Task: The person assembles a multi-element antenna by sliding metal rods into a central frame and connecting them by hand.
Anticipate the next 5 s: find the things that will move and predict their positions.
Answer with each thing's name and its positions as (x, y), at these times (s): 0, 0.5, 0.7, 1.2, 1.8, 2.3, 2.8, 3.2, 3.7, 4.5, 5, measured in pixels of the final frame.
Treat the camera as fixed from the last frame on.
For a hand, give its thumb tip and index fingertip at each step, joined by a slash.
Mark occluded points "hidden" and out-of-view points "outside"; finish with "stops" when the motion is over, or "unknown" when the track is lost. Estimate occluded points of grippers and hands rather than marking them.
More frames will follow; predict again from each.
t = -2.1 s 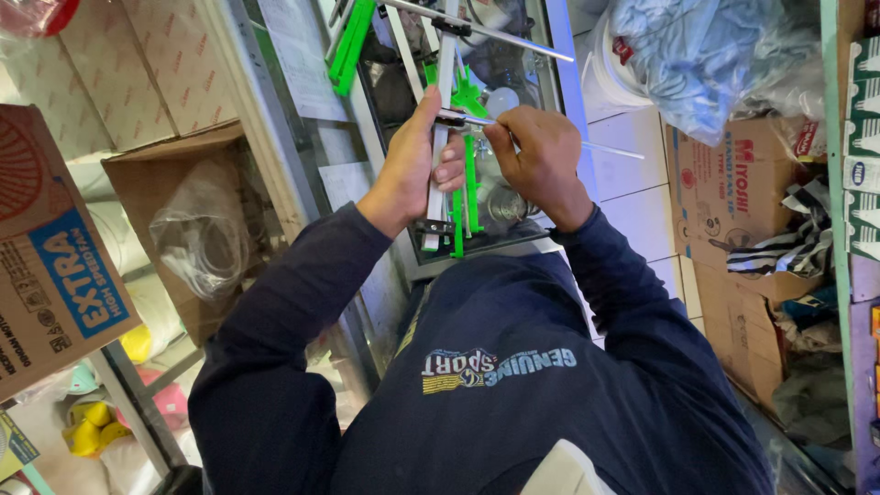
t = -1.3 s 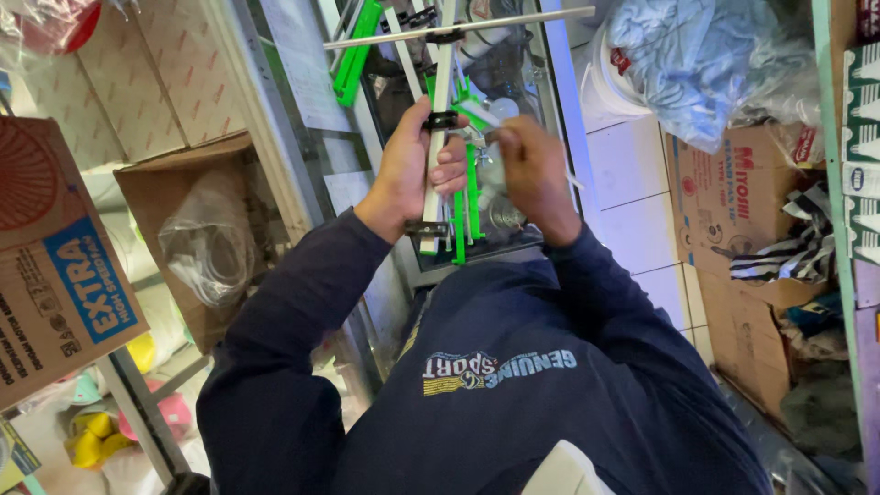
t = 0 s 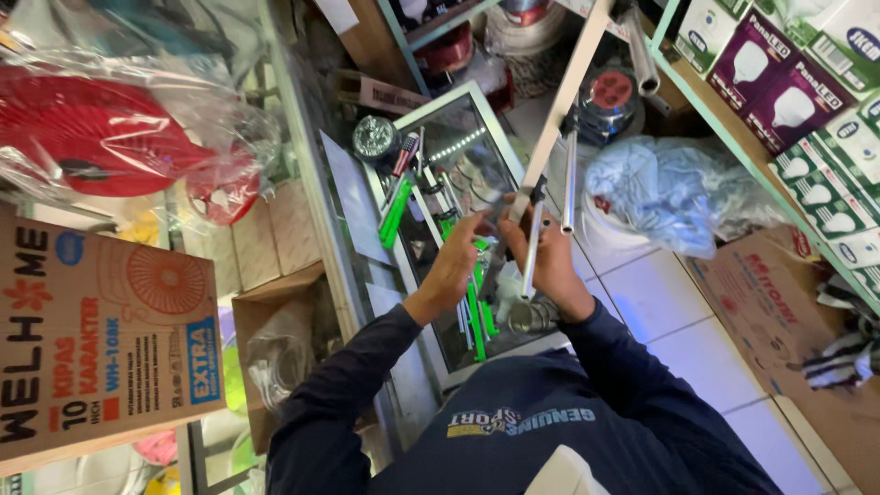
multi-element antenna with green box: (567, 96) (414, 72) (227, 136) (236, 253) (290, 330) (304, 335) (314, 338) (319, 339) (321, 339) (319, 341) (315, 359)
thin metal rod: (539, 227) (533, 226) (551, 208) (539, 173) (476, 183) (466, 209) (463, 216) (461, 214) (456, 213) (447, 216) (431, 220)
left hand: (474, 248)/(487, 212) (498, 216)/(493, 170) (488, 191)/(491, 179) (402, 143)/(391, 123) (395, 226)/(386, 211) (398, 248)/(397, 237) (396, 261)/(397, 248) (395, 264)/(398, 251) (393, 265)/(398, 254) (396, 271)/(397, 261) (538, 386)/(528, 374)
right hand: (503, 224)/(506, 203) (514, 219)/(509, 197) (512, 204)/(513, 188) (529, 152)/(508, 133) (461, 160)/(440, 160) (452, 185)/(444, 213) (444, 201)/(436, 220) (442, 205)/(435, 225) (440, 210)/(432, 228) (430, 213)/(423, 230) (414, 223)/(408, 237)

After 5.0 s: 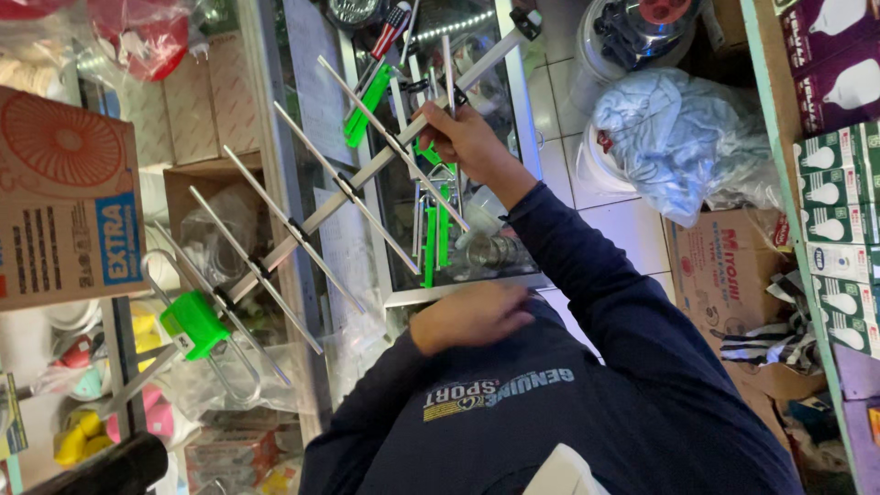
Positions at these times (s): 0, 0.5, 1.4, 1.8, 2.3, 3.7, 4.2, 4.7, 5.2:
multi-element antenna with green box: (289, 245) (364, 176) (383, 161) (392, 160) (389, 163) stops
thin metal rod: (451, 107) (459, 106) (540, 159) (540, 161) (543, 165) (556, 160) (551, 160) (551, 161) (561, 174)
left hand: (531, 322)/(521, 306) (429, 81)/(429, 56) (478, 100)/(485, 88) (478, 102)/(485, 92) (477, 103)/(480, 89) (472, 106)/(479, 78) (469, 106)/(475, 79) (467, 108)/(474, 75) (467, 106)/(468, 90)
right hand: (430, 106)/(419, 122) (437, 106)/(437, 138) (528, 159)/(527, 134) (526, 170)/(525, 125) (534, 179)/(523, 124) (523, 170)/(521, 116) (528, 167)/(521, 119) (519, 170)/(517, 120) (530, 147)/(525, 122)

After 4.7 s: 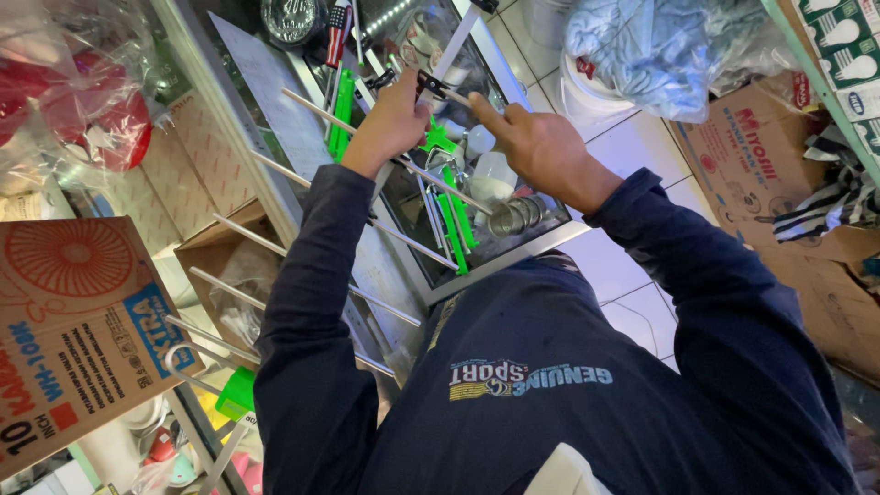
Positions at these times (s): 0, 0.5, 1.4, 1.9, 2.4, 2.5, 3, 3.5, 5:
thin metal rod: (527, 129) (542, 138) (521, 143) (511, 140) (515, 145) (513, 147) (519, 152) (532, 141) (533, 150)
left hand: (426, 104)/(420, 68) (425, 102)/(421, 85) (429, 72)/(428, 105) (420, 51)/(429, 110) (414, 52)/(426, 121) (414, 54)/(426, 121) (416, 55)/(426, 123) (424, 57)/(442, 90) (414, 57)/(429, 127)
right hand: (498, 150)/(477, 102) (501, 123)/(487, 100) (492, 124)/(491, 124) (489, 126)/(486, 130) (513, 151)/(498, 114) (512, 152)/(495, 116) (512, 157)/(497, 120) (515, 146)/(491, 106) (530, 162)/(501, 119)

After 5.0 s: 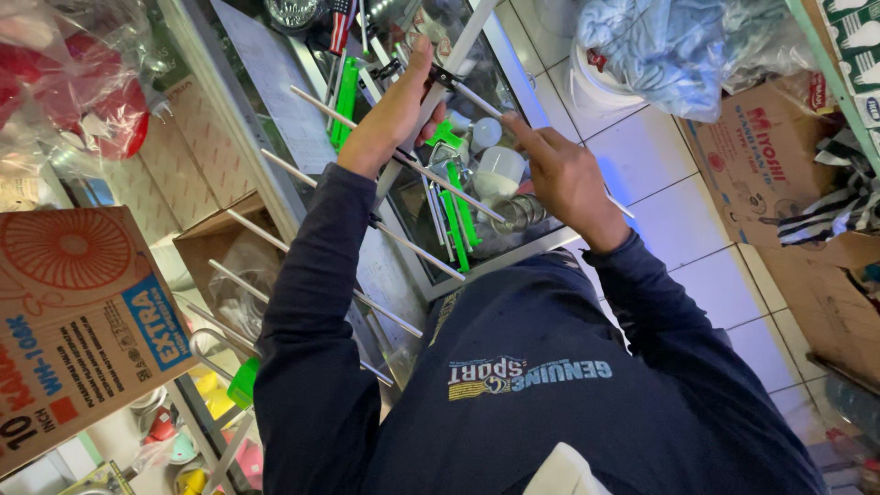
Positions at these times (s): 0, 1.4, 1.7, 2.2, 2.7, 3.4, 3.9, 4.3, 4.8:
multi-element antenna with green box: (380, 197) (376, 200) (385, 219) (397, 226) (377, 216) (366, 214) (378, 210) (386, 216) (388, 218)
thin metal rod: (539, 144) (538, 142) (538, 141) (547, 139) (529, 123) (530, 129) (522, 127) (520, 116) (511, 114)
left hand: (420, 46)/(433, 118) (433, 95)/(423, 84) (443, 109)/(431, 103) (447, 110)/(433, 105) (428, 98)/(412, 89) (426, 75)/(425, 85) (441, 87)/(427, 91) (429, 107)/(410, 105) (422, 102)/(405, 105)
right hand: (535, 157)/(507, 113) (519, 147)/(503, 105) (518, 169)/(499, 109) (524, 148)/(497, 100) (502, 112)/(493, 85) (502, 132)/(480, 96) (494, 118)/(482, 95) (515, 125)/(504, 99) (526, 126)/(521, 119)

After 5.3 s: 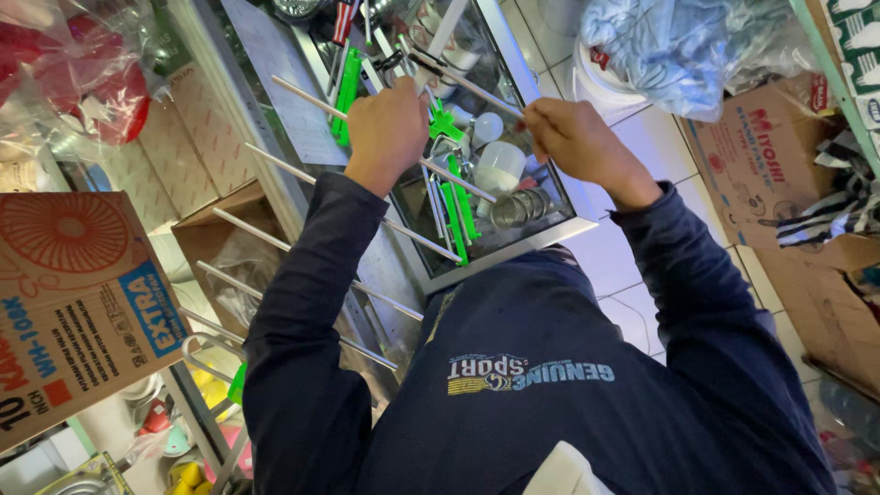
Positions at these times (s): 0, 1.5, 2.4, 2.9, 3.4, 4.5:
multi-element antenna with green box: (386, 214) (372, 256) (372, 262) stops
thin metal rod: (513, 110) (437, 72) (420, 67) (427, 70) (431, 65) (437, 69)
left hand: (427, 101)/(408, 104) (427, 99)/(412, 96) (430, 107)/(419, 110) (426, 114)/(419, 109) (432, 108)/(425, 110) (436, 107)/(427, 113)
right hand: (526, 116)/(520, 129) (491, 102)/(491, 113) (470, 95)/(472, 99) (504, 123)/(501, 125) (504, 118)/(499, 126) (519, 126)/(513, 134)

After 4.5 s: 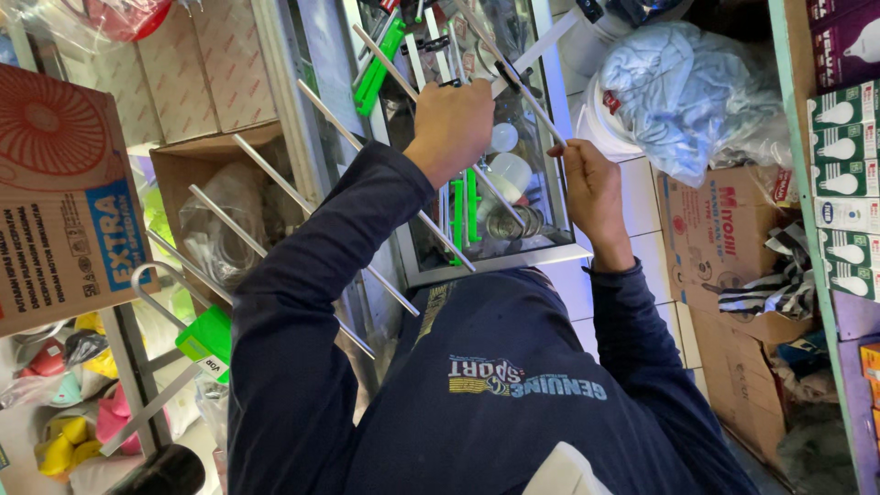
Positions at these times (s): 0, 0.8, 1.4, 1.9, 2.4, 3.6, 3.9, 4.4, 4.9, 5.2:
multi-element antenna with green box: (381, 247) (382, 249) (381, 244) (341, 189) (332, 145) outside outside (449, 8) (469, 40) (476, 67)
thin metal rod: (506, 69) (507, 69) (511, 70) (573, 92) (615, 151) (511, 105) (478, 93) (449, 64) (473, 111) (480, 123)
left hand: (490, 105)/(479, 108) (483, 111)/(478, 109) (483, 117)/(480, 108) (531, 134)/(532, 124) (565, 158)/(566, 156) (358, 83)/(362, 86) (158, 55)/(223, 32) (305, 109)/(358, 69) (456, 77)/(490, 87) (471, 99)/(492, 112)
right hand: (569, 147)/(557, 153) (569, 144)/(550, 152) (567, 151)/(549, 156) (665, 137)/(688, 85) (618, 159)/(626, 147) (489, 129)/(490, 129) (469, 131)/(465, 127) (451, 110)/(442, 109) (471, 149)/(468, 154) (479, 163)/(477, 167)

